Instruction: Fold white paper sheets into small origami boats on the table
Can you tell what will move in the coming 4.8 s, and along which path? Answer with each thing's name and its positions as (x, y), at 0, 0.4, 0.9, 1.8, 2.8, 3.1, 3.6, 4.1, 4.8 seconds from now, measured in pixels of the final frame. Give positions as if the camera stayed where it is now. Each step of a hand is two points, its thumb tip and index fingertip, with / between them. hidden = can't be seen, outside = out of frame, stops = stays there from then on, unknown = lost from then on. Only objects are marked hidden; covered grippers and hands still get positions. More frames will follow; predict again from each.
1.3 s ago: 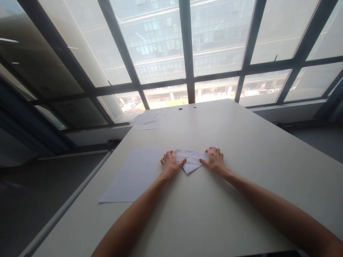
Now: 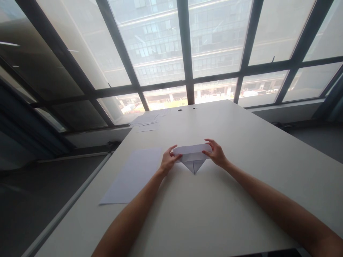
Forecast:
folded white paper: (193, 156) (192, 148) (193, 155) (194, 155) (191, 155) (191, 156) (191, 156) (192, 155) (190, 146)
left hand: (183, 154)/(177, 145) (179, 151)/(178, 151) (182, 162)/(185, 161) (192, 163)/(195, 155) (189, 165)/(184, 154) (188, 162)/(184, 154) (182, 158)/(181, 155) (183, 156)/(182, 153) (179, 150)/(173, 145)
right hand: (203, 151)/(204, 142) (205, 149)/(205, 150) (206, 159)/(204, 157) (204, 156)/(202, 158) (199, 163)/(199, 152) (200, 161)/(198, 154) (200, 159)/(198, 154) (202, 159)/(201, 154) (203, 150)/(204, 147)

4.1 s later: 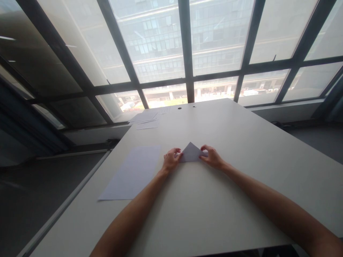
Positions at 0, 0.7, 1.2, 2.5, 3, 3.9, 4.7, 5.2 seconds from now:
folded white paper: (191, 153) (189, 144) (180, 148) (179, 149) (181, 147) (197, 147) (199, 142) (205, 141)
left hand: (182, 153)/(182, 151) (178, 148)/(172, 142) (189, 154)/(190, 154) (187, 154)/(187, 154) (187, 154)/(188, 154) (190, 155)/(194, 151) (190, 155)/(187, 152) (193, 157)/(191, 154)
right hand: (201, 156)/(200, 152) (203, 148)/(204, 145) (201, 150)/(197, 148) (198, 151)/(200, 149) (197, 153)/(197, 156) (193, 158)/(195, 159) (195, 155)/(194, 155) (197, 152)/(197, 152)

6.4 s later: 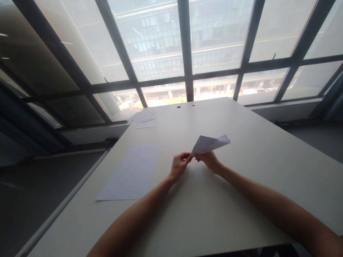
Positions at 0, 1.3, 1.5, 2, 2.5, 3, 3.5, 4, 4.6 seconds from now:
folded white paper: (207, 144) (204, 145) (202, 145) (201, 146) (192, 145) (190, 146) (191, 147) (193, 152) (192, 149)
left hand: (194, 155)/(194, 156) (191, 154)/(192, 152) (189, 152)/(190, 150) (191, 153)/(191, 158) (182, 152)/(182, 156) stops
right hand: (194, 155)/(195, 154) (196, 153)/(197, 153) (198, 150)/(201, 150) (197, 151)/(199, 151) (211, 138)/(205, 141) (208, 147)/(203, 147) (207, 148)/(203, 148) (208, 161)/(206, 159) (206, 153)/(206, 156)

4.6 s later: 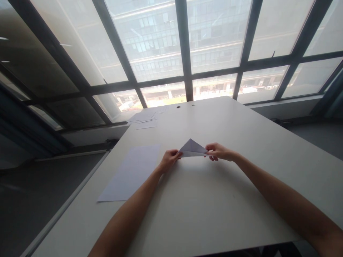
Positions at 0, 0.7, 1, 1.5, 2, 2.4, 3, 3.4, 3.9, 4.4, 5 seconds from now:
folded white paper: (192, 148) (191, 144) (191, 144) (190, 144) (190, 144) (191, 144) (192, 139) (180, 144) (187, 143) (197, 146) (196, 147)
left hand: (183, 152)/(182, 158) (183, 151)/(183, 156) (183, 152)/(183, 156) (182, 151)/(183, 156) (182, 151)/(183, 155) (183, 152)/(184, 155) (179, 145)/(178, 145) (194, 153)/(197, 152) (197, 158)/(194, 152) (190, 152)/(183, 145) (197, 158)/(197, 151)
right hand: (206, 153)/(206, 155) (208, 141)/(206, 145) (208, 140)/(208, 135) (209, 140)/(209, 138) (205, 142)/(205, 143) (205, 142)/(205, 142) (206, 143)/(204, 142) (196, 156)/(191, 153) (197, 148)/(193, 148) (199, 150)/(198, 149) (194, 155)/(192, 149)

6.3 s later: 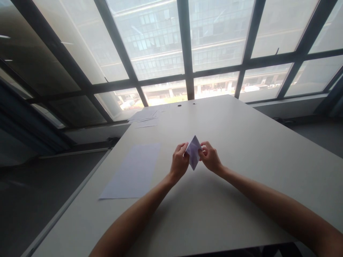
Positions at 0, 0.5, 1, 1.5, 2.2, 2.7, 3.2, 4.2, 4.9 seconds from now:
left hand: (188, 151)/(192, 143) (184, 149)/(186, 141) (189, 151)/(190, 144) (191, 154)/(187, 145) (189, 150)/(189, 150) (190, 152)/(190, 153) (186, 148)/(187, 148) (190, 151)/(193, 153) (188, 151)/(190, 153)
right hand: (199, 149)/(199, 147) (203, 150)/(197, 144) (205, 148)/(198, 141) (201, 148)/(199, 141) (197, 153)/(196, 150) (201, 147)/(201, 145) (198, 156)/(195, 154) (201, 148)/(200, 150) (202, 147)/(201, 145)

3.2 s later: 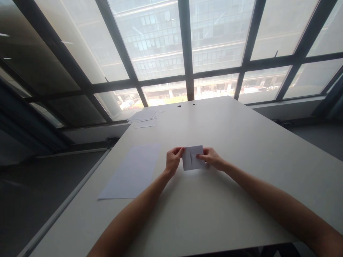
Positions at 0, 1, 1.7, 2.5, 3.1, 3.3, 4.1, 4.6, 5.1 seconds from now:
folded white paper: (193, 158) (195, 153) (192, 153) (193, 147) (194, 148) (194, 148) (192, 148) stops
left hand: (185, 148)/(186, 149) (189, 152)/(192, 153) (187, 151)/(189, 153) (187, 153)/(188, 150) (195, 158)/(193, 151) (196, 159)/(194, 150) (186, 149)/(187, 148) (185, 149)/(184, 148) (190, 153)/(184, 145)
right hand: (197, 156)/(195, 155) (200, 148)/(199, 150) (201, 147)/(200, 145) (196, 152)/(198, 141) (196, 154)/(196, 144) (197, 153)/(197, 143) (203, 151)/(202, 141) (198, 152)/(198, 145) (197, 152)/(200, 141)

